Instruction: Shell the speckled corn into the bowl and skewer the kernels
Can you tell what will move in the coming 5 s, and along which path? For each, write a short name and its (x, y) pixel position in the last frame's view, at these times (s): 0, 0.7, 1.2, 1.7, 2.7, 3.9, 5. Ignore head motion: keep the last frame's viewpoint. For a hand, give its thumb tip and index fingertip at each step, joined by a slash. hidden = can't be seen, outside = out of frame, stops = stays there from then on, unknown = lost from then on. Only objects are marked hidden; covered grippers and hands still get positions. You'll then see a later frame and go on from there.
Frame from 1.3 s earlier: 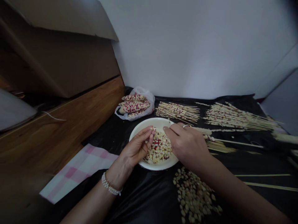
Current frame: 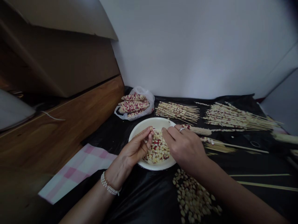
handful of corn kernels: (150, 136) (152, 142) (147, 140) stops
left hand: (149, 132)/(150, 127) (154, 137)/(155, 129) (148, 134)/(152, 129) (150, 133)/(152, 126) (149, 132)/(150, 127) (149, 131)/(150, 128) (149, 145)/(154, 127)

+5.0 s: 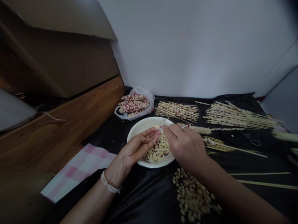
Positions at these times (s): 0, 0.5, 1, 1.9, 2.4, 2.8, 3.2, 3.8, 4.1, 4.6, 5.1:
handful of corn kernels: (149, 138) (145, 138) (150, 135) (150, 133) (150, 134) (150, 133) (152, 134) (153, 142) (154, 145) (149, 140) (146, 141)
left hand: (150, 144)/(154, 126) (145, 128)/(149, 131) (150, 133)/(152, 125) (150, 131)/(152, 125) (150, 131)/(151, 126) (149, 130)/(152, 126) (152, 131)/(154, 128) (161, 158)/(164, 147) (157, 148)/(160, 150) (153, 132)/(156, 133) (150, 131)/(152, 127)
right hand: (170, 132)/(165, 130) (172, 134)/(165, 132) (172, 134)/(165, 131) (169, 135)/(165, 131) (168, 136)/(164, 132) (168, 136)/(164, 133) (165, 136)/(163, 134) (171, 131)/(167, 128) (171, 132)/(166, 129) (170, 133)/(165, 129) (170, 135)/(165, 131)

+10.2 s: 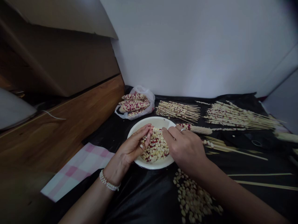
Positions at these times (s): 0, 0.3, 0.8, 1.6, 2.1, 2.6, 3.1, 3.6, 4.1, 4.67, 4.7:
left hand: (148, 130)/(149, 125) (149, 132)/(150, 126) (150, 131)/(150, 127) (150, 143)/(154, 126) (150, 132)/(153, 126) (150, 132)/(152, 127) (150, 132)/(151, 125) (149, 131)/(151, 126) stops

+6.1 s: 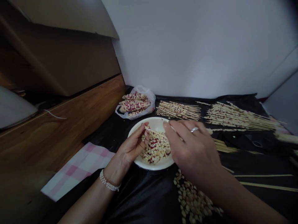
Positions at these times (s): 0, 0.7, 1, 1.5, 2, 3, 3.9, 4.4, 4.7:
bamboo skewer with corn kernels: (187, 148) (175, 139) (167, 140) (157, 153) (160, 151) (165, 140) (174, 133) (192, 133) (192, 133)
handful of corn kernels: (143, 137) (139, 126) hidden hidden hidden (161, 128) (154, 125) (150, 128) (148, 128)
left hand: (145, 127)/(147, 123) (137, 113)/(142, 113) (134, 111)/(139, 115) (138, 110)/(140, 115) (139, 112)/(142, 117) (155, 117)/(163, 124) (157, 114)/(160, 116) (155, 126)/(157, 118) (152, 120)/(154, 119)
right hand: (170, 135)/(165, 126) (175, 142)/(184, 152) (167, 142)/(176, 153) (162, 162)/(160, 177) (163, 161)/(160, 172) (167, 145)/(165, 155) (164, 125)/(161, 117) (172, 129)/(167, 124) (173, 129)/(167, 124)

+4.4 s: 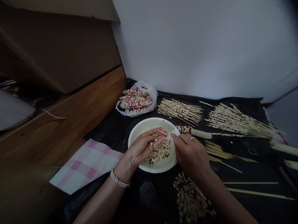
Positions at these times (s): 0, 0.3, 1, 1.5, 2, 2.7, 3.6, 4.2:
bamboo skewer with corn kernels: (196, 150) (197, 152) (201, 153) (204, 153) (205, 155) (205, 155) (205, 157) (203, 157)
left hand: (159, 138)/(162, 129) (156, 130)/(158, 130) (157, 132)/(157, 127) (157, 132)/(158, 127) (158, 133)/(159, 127) (157, 133)/(157, 127) (157, 133)/(156, 127) (159, 133)/(159, 130)

